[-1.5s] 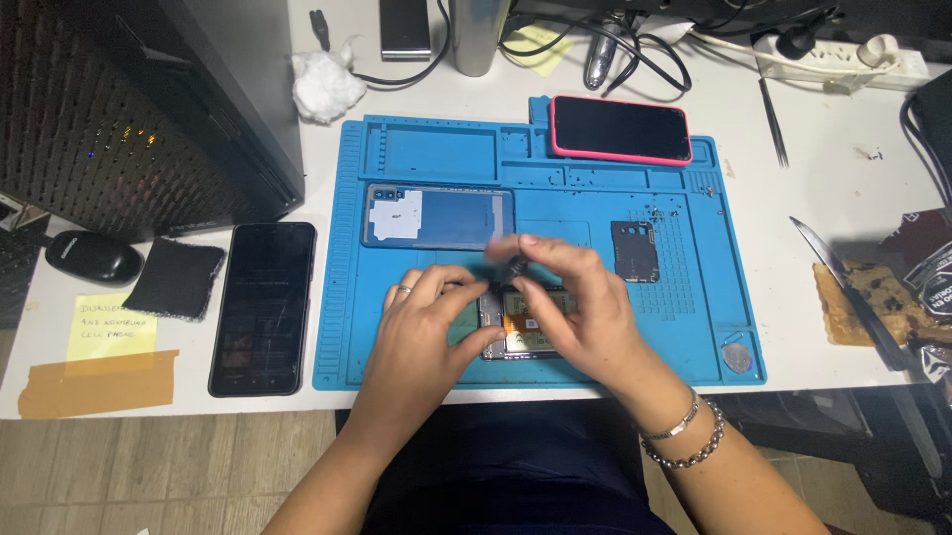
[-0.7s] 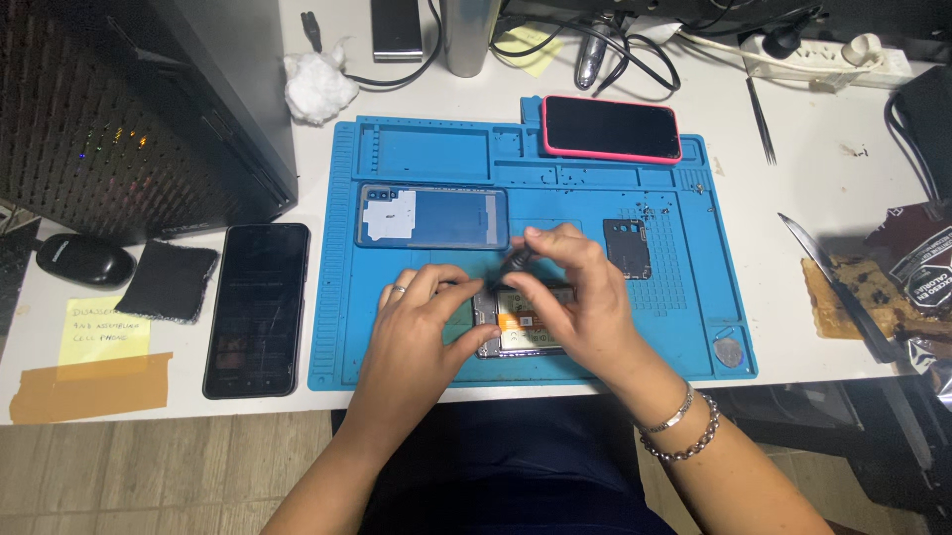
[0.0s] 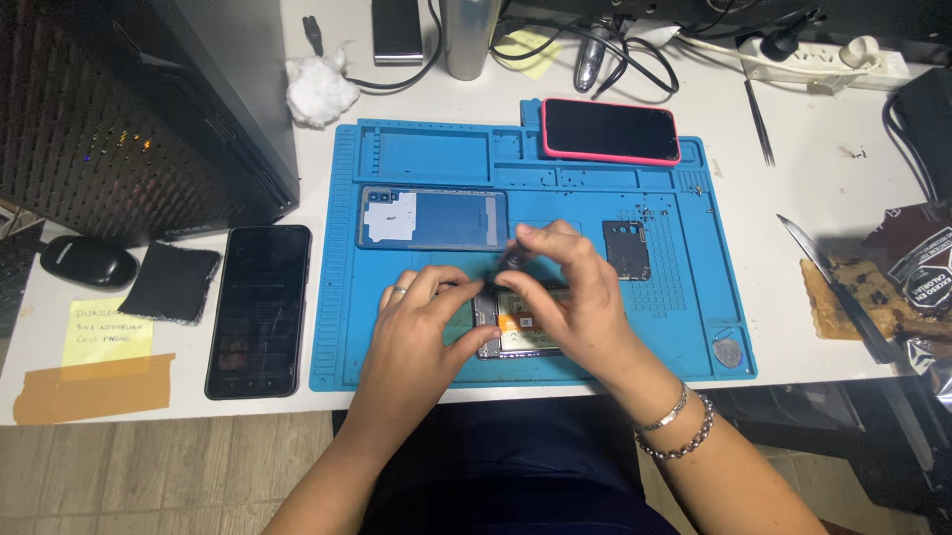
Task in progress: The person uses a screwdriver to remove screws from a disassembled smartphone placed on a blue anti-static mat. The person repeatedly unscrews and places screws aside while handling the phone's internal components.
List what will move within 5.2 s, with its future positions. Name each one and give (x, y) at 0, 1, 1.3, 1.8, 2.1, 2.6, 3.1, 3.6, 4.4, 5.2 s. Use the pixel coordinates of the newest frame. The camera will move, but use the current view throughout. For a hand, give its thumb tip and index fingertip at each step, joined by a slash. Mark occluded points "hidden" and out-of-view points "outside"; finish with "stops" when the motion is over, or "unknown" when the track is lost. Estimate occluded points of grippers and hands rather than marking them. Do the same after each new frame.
metal precision screwdriver: (510, 260) (623, 264) (652, 276) (637, 266) (528, 237) (526, 235) (517, 244) (516, 257) (516, 257) (518, 250)
left hand: (495, 334)/(480, 289) (496, 331)/(485, 284) (502, 340)/(498, 293) (498, 337)/(493, 287) (497, 334)/(493, 290) stops
right hand: (503, 276)/(520, 231) (600, 273)/(672, 237) (630, 283)/(710, 253) (614, 279)/(687, 233) (514, 258)/(536, 188) (519, 254)/(541, 188) (505, 266)/(512, 204) (505, 273)/(508, 229) (514, 273)/(518, 231) (508, 274)/(526, 222)

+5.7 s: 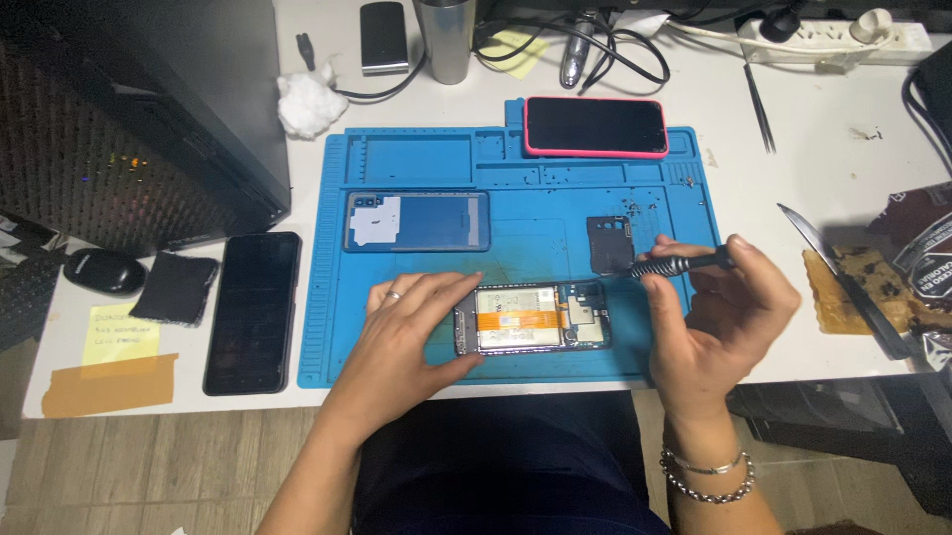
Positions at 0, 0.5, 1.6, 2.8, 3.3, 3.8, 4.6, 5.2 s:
metal precision screwdriver: (669, 266) (687, 274) (748, 278) (724, 274) (715, 271) (674, 291) (616, 324) (678, 224)
black motherboard cover plate: (611, 244) (611, 244) (613, 249) (582, 315) (576, 316) (583, 320) (575, 321) (573, 318)
left hand: (482, 358)/(482, 278) (471, 360)/(471, 277) (599, 285)/(642, 186) (573, 356)/(599, 308) (570, 355)/(593, 319) (574, 355)/(575, 298) (561, 350)/(576, 277) (527, 218)/(536, 216)
right hand: (654, 279)/(735, 254) (674, 284)/(746, 253) (737, 281)/(832, 258) (720, 275)/(809, 247) (704, 273)/(794, 240) (644, 303)/(635, 262) (591, 354)/(587, 294) (654, 245)/(716, 171)

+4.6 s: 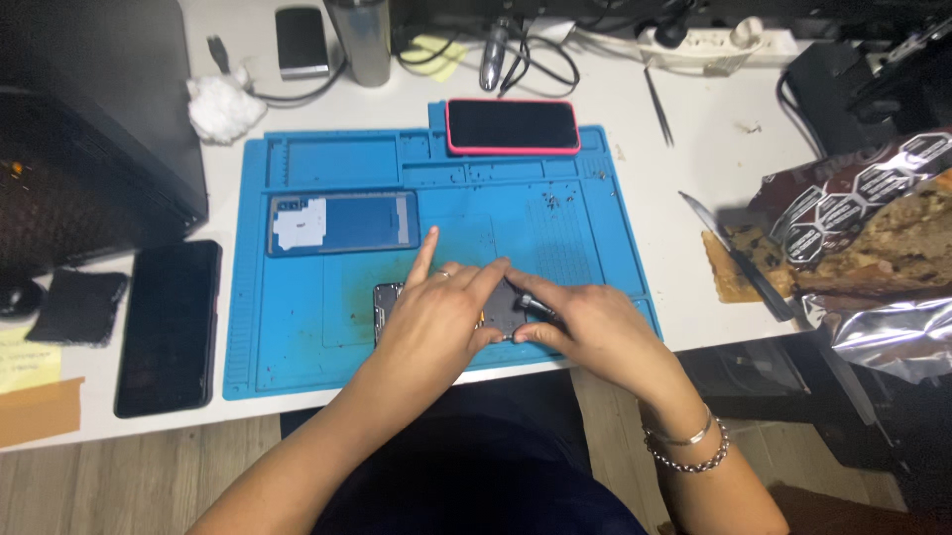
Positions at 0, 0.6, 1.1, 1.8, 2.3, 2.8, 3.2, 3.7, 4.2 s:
metal precision screwdriver: (538, 308) (584, 210) (601, 217) stops
left hand: (492, 338)/(501, 267) (452, 214)/(460, 211) (471, 234)/(473, 231) (473, 269)/(478, 268) (471, 275)/(474, 272) (469, 276)/(474, 273) (470, 278)/(475, 274) (471, 282)/(475, 282) (471, 284)/(475, 283)
right hand: (517, 337)/(511, 282) (565, 231)/(611, 160) (577, 228)/(621, 174) (566, 238)/(620, 178) stops

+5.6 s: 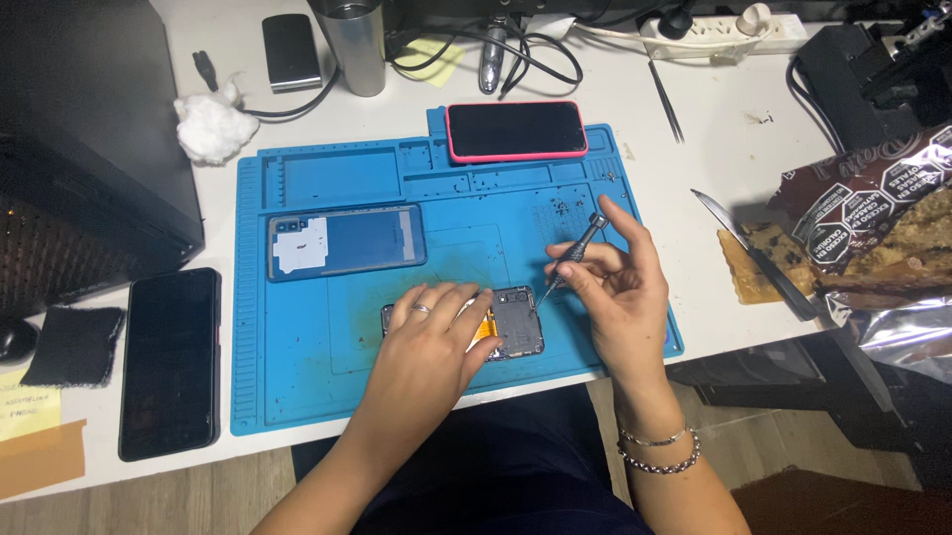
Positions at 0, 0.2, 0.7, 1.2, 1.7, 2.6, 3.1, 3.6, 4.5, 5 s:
metal precision screwdriver: (574, 253) (573, 255) (569, 259) (529, 235) (516, 239) (509, 259) stops
left hand: (498, 340)/(489, 295) (498, 341)/(491, 295) (500, 344)/(486, 298) (507, 360)/(495, 318) stops
right hand: (562, 269)/(602, 200) (560, 271)/(600, 202) (559, 274)/(593, 204) (517, 255)/(546, 186) (505, 257)/(532, 193) (497, 277)/(522, 221) (497, 280)/(523, 224) (500, 281)/(520, 234) (512, 280)/(509, 247) (502, 284)/(523, 237)

